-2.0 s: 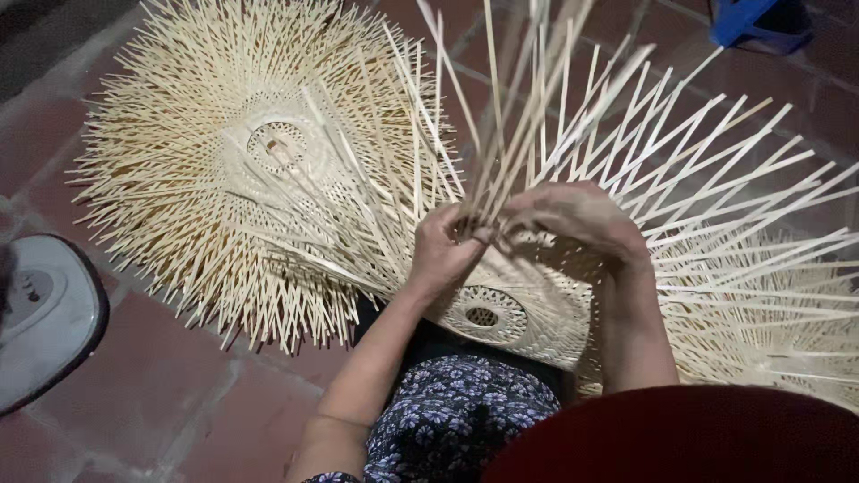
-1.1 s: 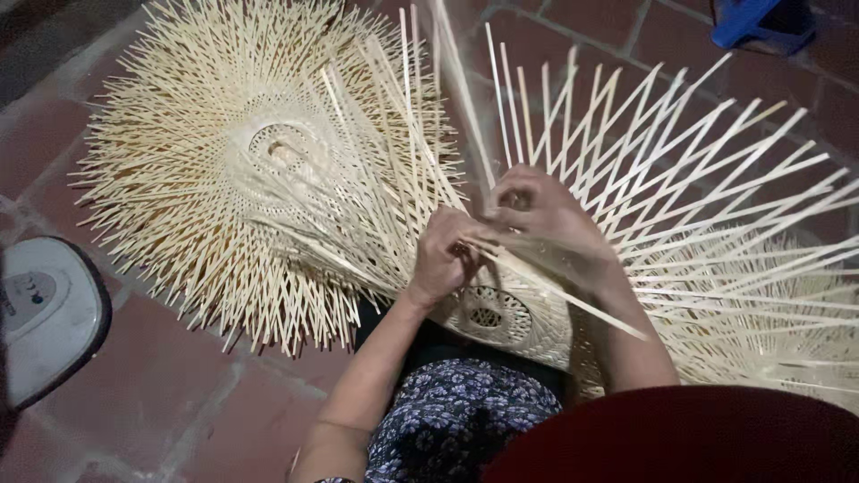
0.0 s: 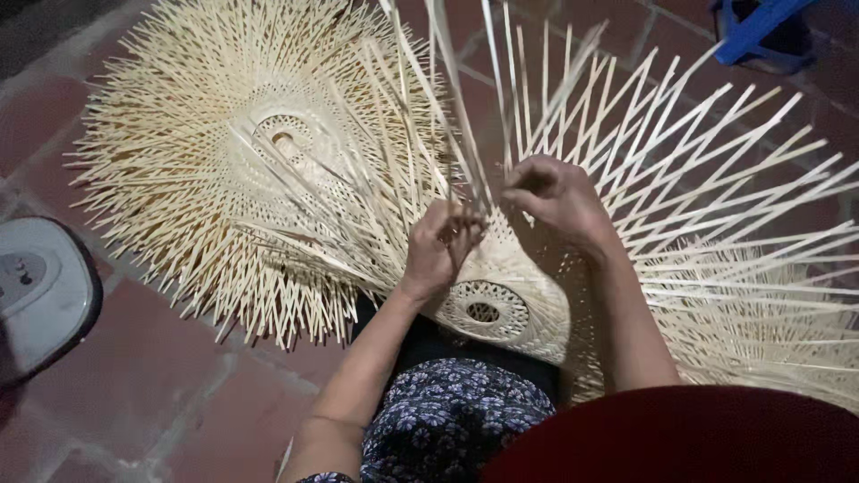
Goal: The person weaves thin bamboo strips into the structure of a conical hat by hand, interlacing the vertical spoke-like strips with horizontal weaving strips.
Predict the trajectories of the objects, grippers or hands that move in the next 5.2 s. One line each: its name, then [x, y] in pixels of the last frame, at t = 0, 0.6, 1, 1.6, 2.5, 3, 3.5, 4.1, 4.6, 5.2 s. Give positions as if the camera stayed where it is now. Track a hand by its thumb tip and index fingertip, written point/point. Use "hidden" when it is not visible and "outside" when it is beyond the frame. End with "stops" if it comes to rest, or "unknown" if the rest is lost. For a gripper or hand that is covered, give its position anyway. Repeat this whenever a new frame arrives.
partly woven bamboo hat with long loose strips: [514, 271] [513, 275] [513, 274] [514, 275] [512, 271] [513, 264] [636, 89] [483, 258] stops
left hand: [484, 227]/[476, 228] [501, 250]/[492, 236] [491, 246]/[489, 232] [478, 233]/[483, 223] [485, 221]/[477, 216] [451, 209]/[435, 189] [601, 4]/outside [463, 212]/[443, 198] [488, 230]/[478, 208] [462, 227]/[471, 221]
right hand: [502, 195]/[503, 192] [470, 221]/[481, 203] [485, 212]/[489, 210] [480, 217]/[482, 211] [527, 214]/[515, 200] [526, 179]/[526, 189] unknown

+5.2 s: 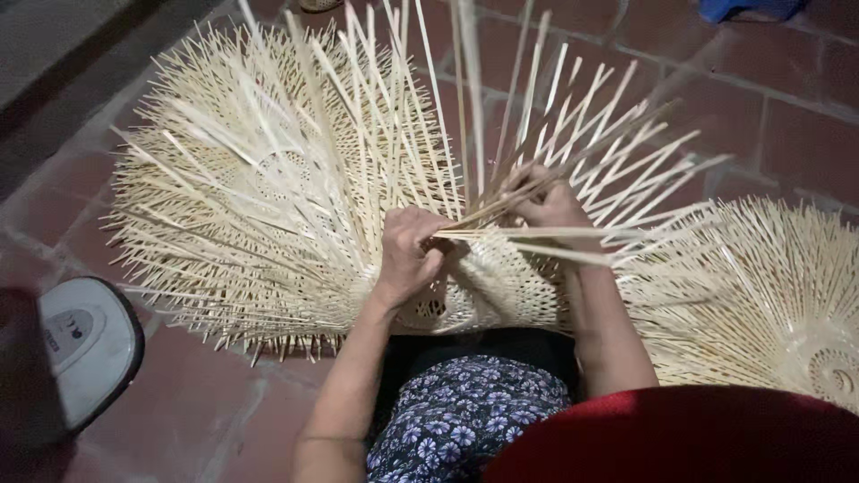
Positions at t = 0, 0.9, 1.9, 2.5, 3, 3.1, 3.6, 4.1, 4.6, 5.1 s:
left hand: [448, 237]/[456, 230] [469, 242]/[467, 231] [456, 235]/[457, 220] [468, 239]/[465, 228] [462, 235]/[467, 230] [461, 231]/[462, 226] [461, 245]/[467, 230] [480, 250]/[477, 243] [459, 229]/[456, 221] [448, 226]/[416, 193]
right hand: [492, 203]/[496, 196] [495, 187]/[504, 170] [528, 229]/[518, 222] [493, 198]/[499, 203] [493, 229]/[487, 224] [533, 238]/[510, 225] [489, 202]/[482, 187] [464, 203]/[476, 201] [518, 231]/[495, 227] [494, 201]/[490, 200]

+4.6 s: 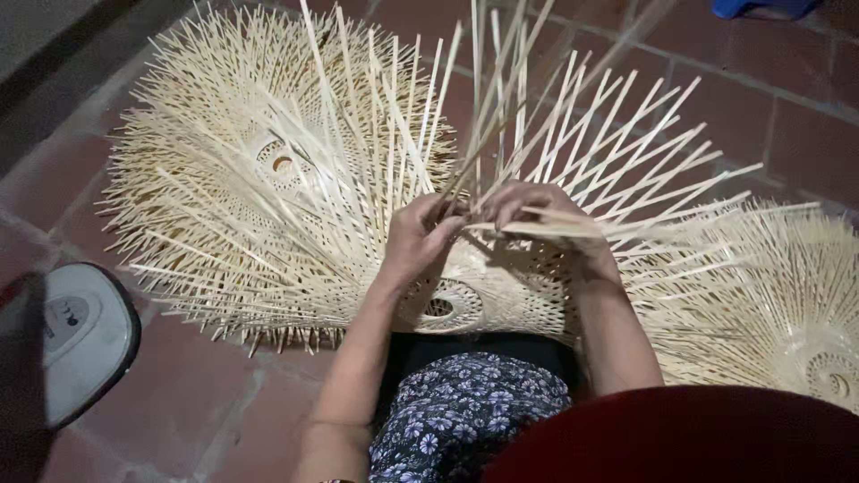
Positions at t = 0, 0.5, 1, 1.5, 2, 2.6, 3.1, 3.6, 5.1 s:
left hand: [463, 222]/[460, 214] [453, 218]/[422, 185] [469, 240]/[442, 202] [481, 241]/[476, 231] [469, 237]/[459, 222] [479, 240]/[475, 234] [478, 243]/[471, 232] [482, 242]/[475, 232] [449, 211]/[412, 183]
right hand: [524, 226]/[501, 221] [499, 195]/[495, 194] [500, 184]/[487, 175] [491, 218]/[496, 205] [504, 228]/[502, 220] [496, 192]/[505, 201] [483, 221]/[488, 218] [494, 191]/[503, 166] [491, 191]/[485, 195]

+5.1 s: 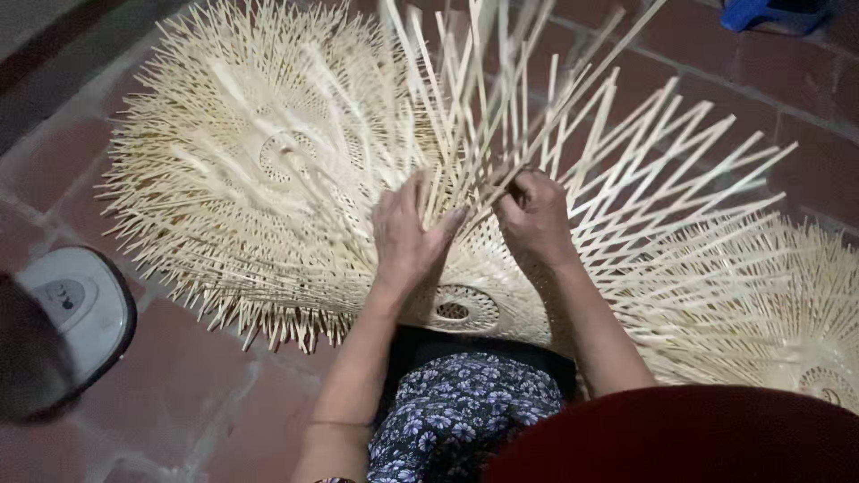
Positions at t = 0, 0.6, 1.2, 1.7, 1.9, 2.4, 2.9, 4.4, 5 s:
left hand: [456, 208]/[420, 178] [494, 249]/[477, 209] [476, 235]/[473, 227] [488, 237]/[483, 226] [486, 238]/[485, 230] [491, 240]/[483, 230] [484, 236]/[473, 216] [473, 231]/[467, 217] [475, 228]/[474, 226]
right hand: [499, 189]/[493, 192] [532, 171]/[520, 167] [493, 229]/[494, 221] [509, 184]/[508, 178] [502, 196]/[507, 195] [486, 220]/[490, 214] [513, 216]/[510, 211] [502, 195]/[506, 187] [497, 206]/[499, 198]

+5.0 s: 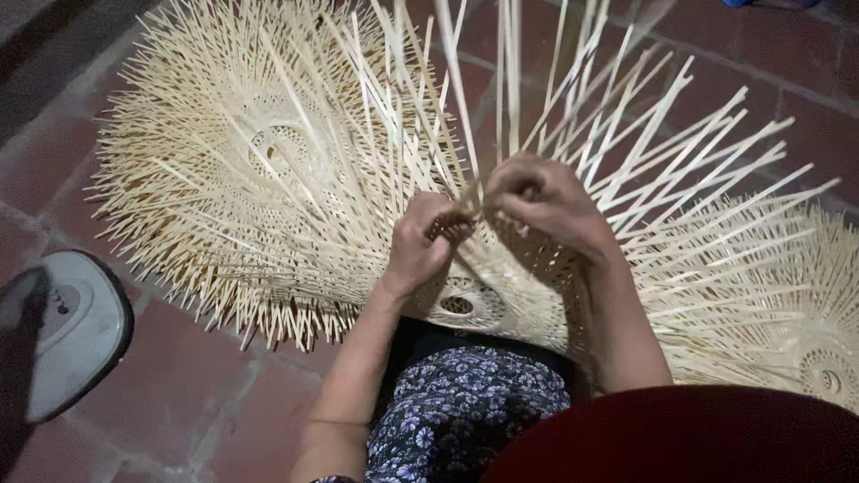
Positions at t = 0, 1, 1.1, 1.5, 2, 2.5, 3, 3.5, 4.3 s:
left hand: [467, 223]/[467, 221] [473, 228]/[468, 214] [465, 220]/[448, 197] [444, 211]/[427, 203] [491, 242]/[463, 191] [495, 243]/[490, 234] [479, 230]/[476, 206] [479, 228]/[476, 226] [486, 232]/[479, 228]
right hand: [489, 200]/[491, 192] [497, 188]/[501, 159] [498, 186]/[499, 175] [513, 181]/[508, 178] [511, 182]/[503, 172] [473, 215]/[482, 194] [521, 198]/[519, 177] [499, 190]/[492, 187] [489, 213]/[495, 204]

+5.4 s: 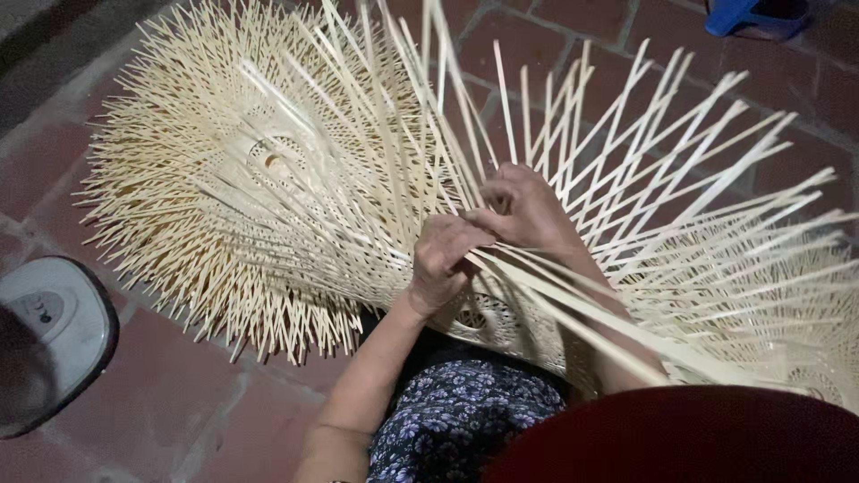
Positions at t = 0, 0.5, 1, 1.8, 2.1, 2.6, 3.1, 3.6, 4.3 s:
partly woven bamboo hat with long loose strips: [503, 282] [500, 281] [506, 277] [522, 101] [477, 199] [480, 250] [461, 263] [470, 270] [462, 266]
left hand: [491, 258]/[489, 240] [500, 251]/[490, 239] [483, 229]/[481, 222] [339, 11]/[349, 9] [439, 165]/[442, 167] [464, 213]/[450, 180] [458, 228]/[450, 202] [461, 233]/[471, 232] [448, 231]/[452, 214]
right hand: [475, 221]/[487, 214] [475, 223]/[482, 207] [507, 206]/[504, 193] outside [524, 140]/[513, 140] [513, 185]/[504, 164] [492, 196]/[490, 188] [464, 207]/[473, 188] [491, 212]/[491, 195]

